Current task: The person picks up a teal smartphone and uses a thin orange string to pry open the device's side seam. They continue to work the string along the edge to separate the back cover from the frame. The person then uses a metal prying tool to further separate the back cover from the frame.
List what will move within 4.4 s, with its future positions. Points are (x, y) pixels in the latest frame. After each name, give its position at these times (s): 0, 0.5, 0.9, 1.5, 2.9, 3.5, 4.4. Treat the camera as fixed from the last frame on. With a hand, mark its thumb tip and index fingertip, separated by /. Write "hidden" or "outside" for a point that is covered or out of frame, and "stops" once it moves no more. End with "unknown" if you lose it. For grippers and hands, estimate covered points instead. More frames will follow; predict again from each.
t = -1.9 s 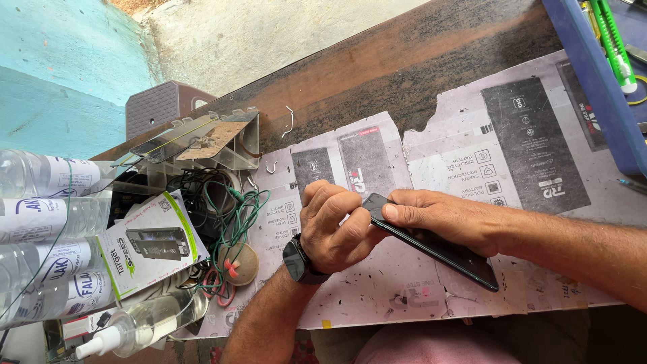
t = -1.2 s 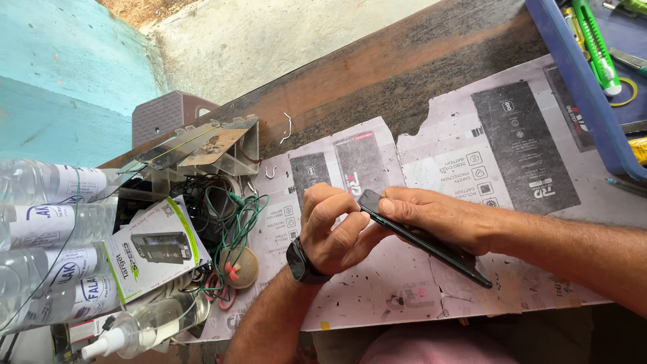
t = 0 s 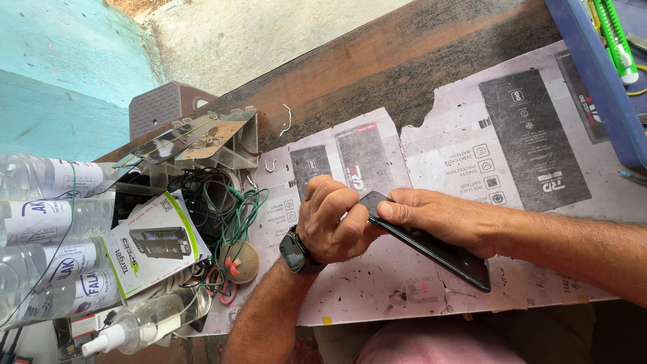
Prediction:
left hand: (392, 216)/(365, 212) (383, 216)/(364, 231) (363, 232)/(376, 250) (390, 224)/(373, 229) (392, 214)/(370, 212) (393, 213)/(370, 211) (393, 212)/(379, 205)
right hand: (382, 203)/(385, 232) (384, 223)/(383, 208) (388, 237)/(387, 211) (385, 215)/(384, 215) (383, 201)/(387, 231) (384, 199)/(382, 232) (386, 194)/(377, 230)

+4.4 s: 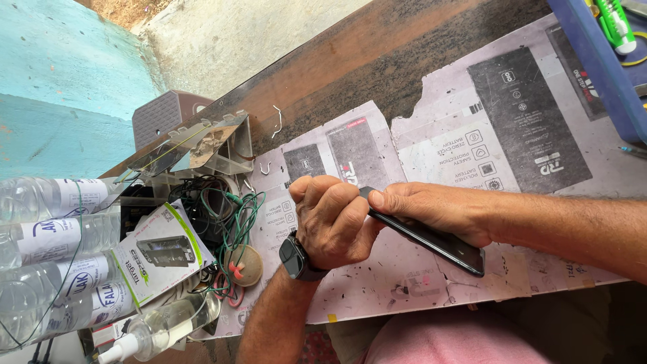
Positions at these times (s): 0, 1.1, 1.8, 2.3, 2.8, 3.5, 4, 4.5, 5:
teal smartphone with black screen: (423, 233) (421, 233) (413, 227) (408, 224) (405, 222) (406, 216) stops
left hand: (384, 209)/(367, 205) (408, 222)/(384, 216) (426, 238)/(409, 236) (429, 252)/(423, 249) (441, 281)/(454, 281) (437, 289)/(447, 289) (433, 288)/(446, 285) (434, 292)/(441, 290) (437, 296)/(439, 292)
right hand: (375, 191)/(372, 227) (375, 188)/(373, 225) (375, 181)/(373, 217) (370, 179)/(372, 214) (371, 177)/(374, 210) (378, 165)/(376, 205) (380, 160)/(375, 206) (380, 164)/(376, 203) (387, 159)/(383, 196)

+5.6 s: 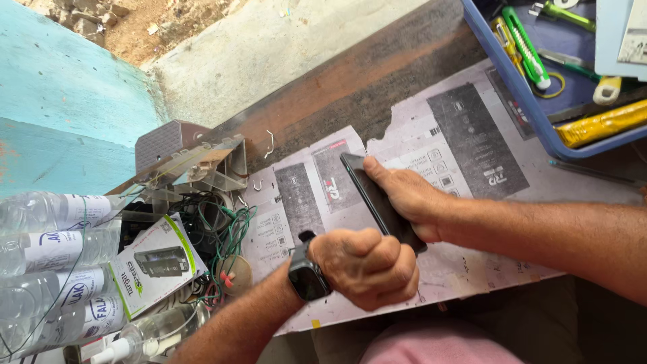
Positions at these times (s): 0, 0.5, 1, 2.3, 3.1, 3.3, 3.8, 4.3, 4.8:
teal smartphone with black screen: (381, 204) (385, 194) (383, 191) (383, 194) (383, 189) (381, 191) (380, 195) (380, 203) (381, 210)
left hand: (401, 271)/(407, 263) (403, 254)/(415, 249) (406, 248)/(417, 243) (399, 256)/(407, 257) (386, 247)/(395, 248) (392, 249)/(397, 250) (400, 254)/(407, 257) (389, 240)/(393, 239) (372, 222)/(373, 223)
right hand: (369, 158)/(366, 197) (371, 147)/(368, 187) (373, 143)/(368, 183) (372, 144)/(358, 173) (364, 146)/(359, 180) (362, 149)/(359, 180) (357, 152)/(355, 181) (357, 164)/(351, 186) (358, 169)/(351, 193)

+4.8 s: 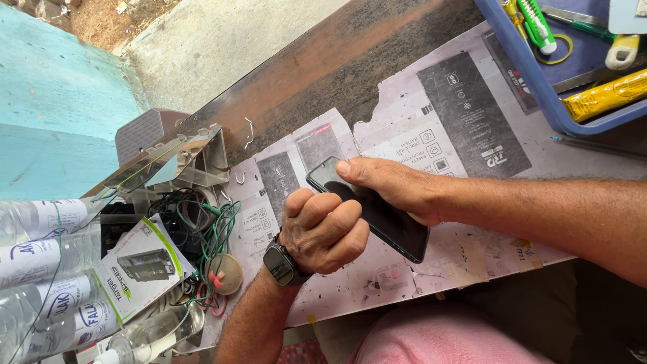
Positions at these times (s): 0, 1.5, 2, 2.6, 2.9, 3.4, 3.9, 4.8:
teal smartphone with black screen: (369, 209) (377, 231) (375, 241) (371, 249) (368, 243) (371, 240) (371, 245) (380, 252)
left hand: (359, 224)/(360, 226) (340, 214)/(295, 221) (333, 233)/(311, 240) (335, 247)/(318, 262) (329, 251)/(316, 263) (323, 246)/(317, 263) (331, 247)/(314, 256) (352, 257)/(307, 250)
right hand: (342, 165)/(337, 190) (356, 255)/(341, 212) (370, 280)/(339, 223) (373, 291)/(336, 235) (368, 285)/(336, 225) (365, 282)/(333, 219) (362, 282)/(338, 231) (362, 278)/(337, 233)

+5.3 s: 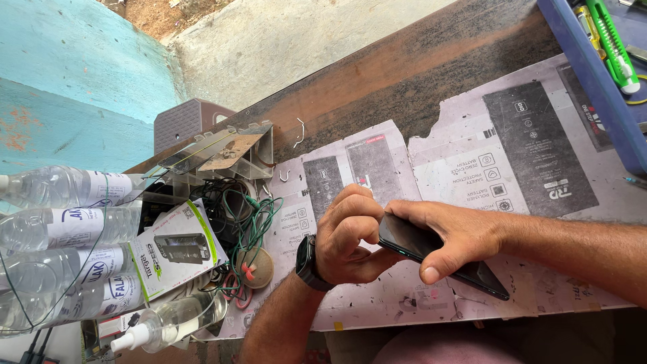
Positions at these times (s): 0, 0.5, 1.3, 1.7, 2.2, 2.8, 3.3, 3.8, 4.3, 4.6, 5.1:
teal smartphone with black screen: (441, 255) (440, 254) (442, 255) (441, 256) (439, 250) (441, 246) (439, 243) (434, 243) (430, 240) (431, 234) (428, 231)
left hand: (415, 257)/(373, 237) (416, 252)/(371, 231) (421, 252)/(371, 229) (419, 248)/(371, 227) (414, 241)/(370, 217) (413, 236)/(371, 207) (410, 232)/(370, 205) (406, 234)/(369, 202) (406, 230)/(368, 197) (408, 221)/(388, 209) (422, 232)/(409, 229)
right hand: (426, 275)/(388, 237) (426, 272)/(391, 241) (429, 266)/(394, 243) (425, 262)/(391, 241) (420, 256)/(398, 242) (416, 218)/(405, 239) (412, 213)/(405, 236) (403, 205)/(398, 231) (402, 204)/(398, 224) (402, 194)/(404, 217) (401, 193)/(395, 209)

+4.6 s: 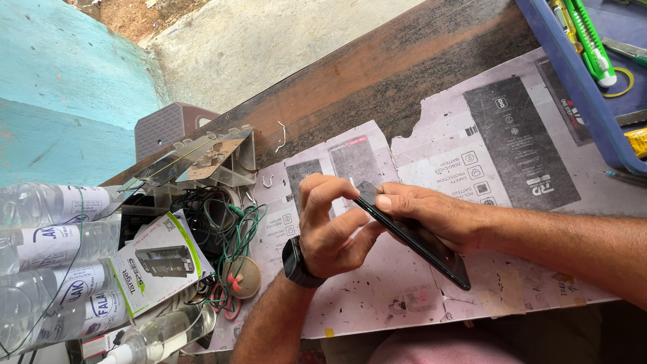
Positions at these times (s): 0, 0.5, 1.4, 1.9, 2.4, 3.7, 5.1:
teal smartphone with black screen: (413, 236) (411, 232) (410, 226) (408, 229) (404, 232) (395, 216) (403, 223)
left hand: (390, 224)/(367, 215) (405, 235)/(390, 233) (426, 282)/(443, 274) (379, 215)/(345, 156) (368, 215)/(367, 162) (370, 185)/(379, 149) (377, 192)/(383, 157)
right hand: (383, 196)/(388, 218) (382, 195)/(379, 210) (384, 183)/(377, 203) (384, 185)/(374, 197) (387, 192)/(369, 199) (408, 213)/(405, 214) outside

